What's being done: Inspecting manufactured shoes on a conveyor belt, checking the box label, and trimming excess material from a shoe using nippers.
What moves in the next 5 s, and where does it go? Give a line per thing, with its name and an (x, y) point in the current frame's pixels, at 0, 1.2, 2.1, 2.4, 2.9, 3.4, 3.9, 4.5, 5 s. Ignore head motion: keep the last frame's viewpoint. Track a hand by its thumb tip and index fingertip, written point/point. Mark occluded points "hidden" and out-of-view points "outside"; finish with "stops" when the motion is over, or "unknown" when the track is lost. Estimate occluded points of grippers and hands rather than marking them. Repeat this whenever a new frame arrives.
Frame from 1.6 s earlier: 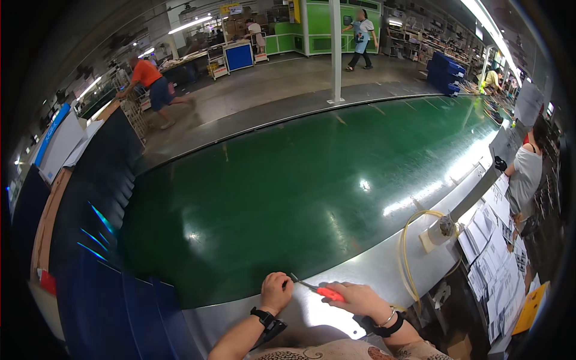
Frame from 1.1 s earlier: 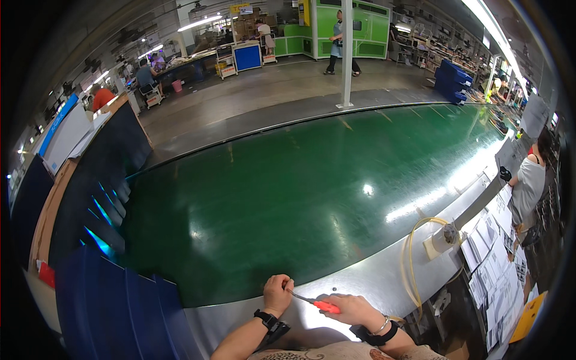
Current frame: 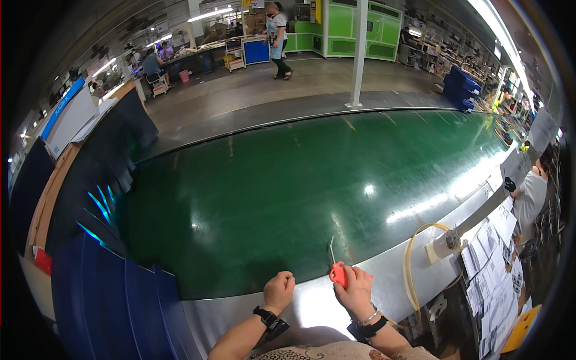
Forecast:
left hand: (292, 279)/(289, 276) (286, 276)/(281, 283) (288, 282)/(284, 285) (298, 276)/(294, 278) (300, 279)/(295, 283) (300, 278)/(296, 283) (301, 278)/(295, 283) (301, 277)/(296, 282) (305, 282)/(301, 282)
right hand: (338, 284)/(346, 268) (336, 280)/(337, 278) (337, 289)/(338, 288) (336, 283)/(333, 276) (327, 301)/(324, 294) (327, 300)/(322, 295) (330, 306)/(324, 301) (328, 303)/(322, 298) (324, 301)/(321, 301)

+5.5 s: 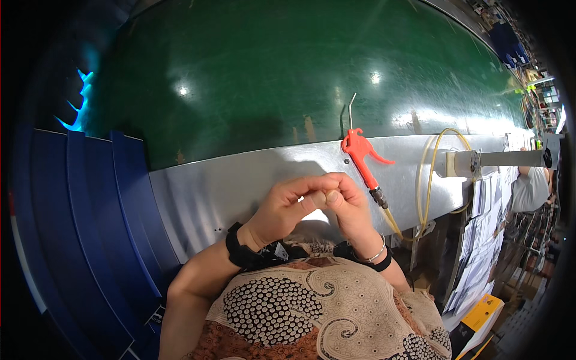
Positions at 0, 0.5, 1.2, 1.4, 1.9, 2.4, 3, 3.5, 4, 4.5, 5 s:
left hand: (322, 198)/(334, 190) (331, 229)/(343, 215) (329, 234)/(339, 225) (328, 233)/(335, 227) (326, 243)/(332, 221) (340, 261)/(339, 244) (334, 249)/(337, 237) (337, 246)/(330, 236) (334, 242)/(339, 236) (336, 245)/(334, 236) (337, 244)/(334, 233)
right hand: (324, 196)/(319, 179) (333, 222)/(322, 199) (327, 237)/(336, 201) (326, 245)/(336, 204) (330, 244)/(318, 184) (330, 245)/(301, 193) (327, 240)/(312, 185) (331, 237)/(315, 181) stops

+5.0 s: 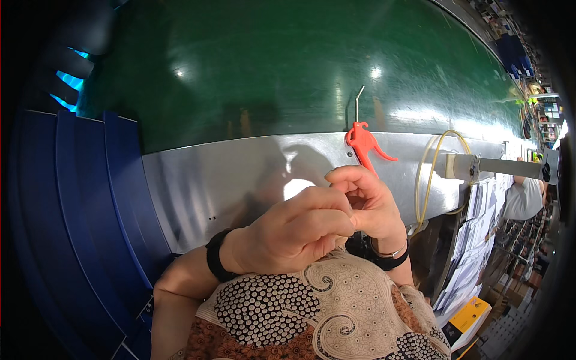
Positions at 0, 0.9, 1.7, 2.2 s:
left hand: (344, 241)/(344, 230) (337, 237)/(355, 231) (302, 209)/(296, 192) (305, 200)/(304, 190)
right hand: (338, 229)/(326, 174) (337, 229)/(329, 177) (340, 178)/(342, 156) (470, 167)/(473, 162)

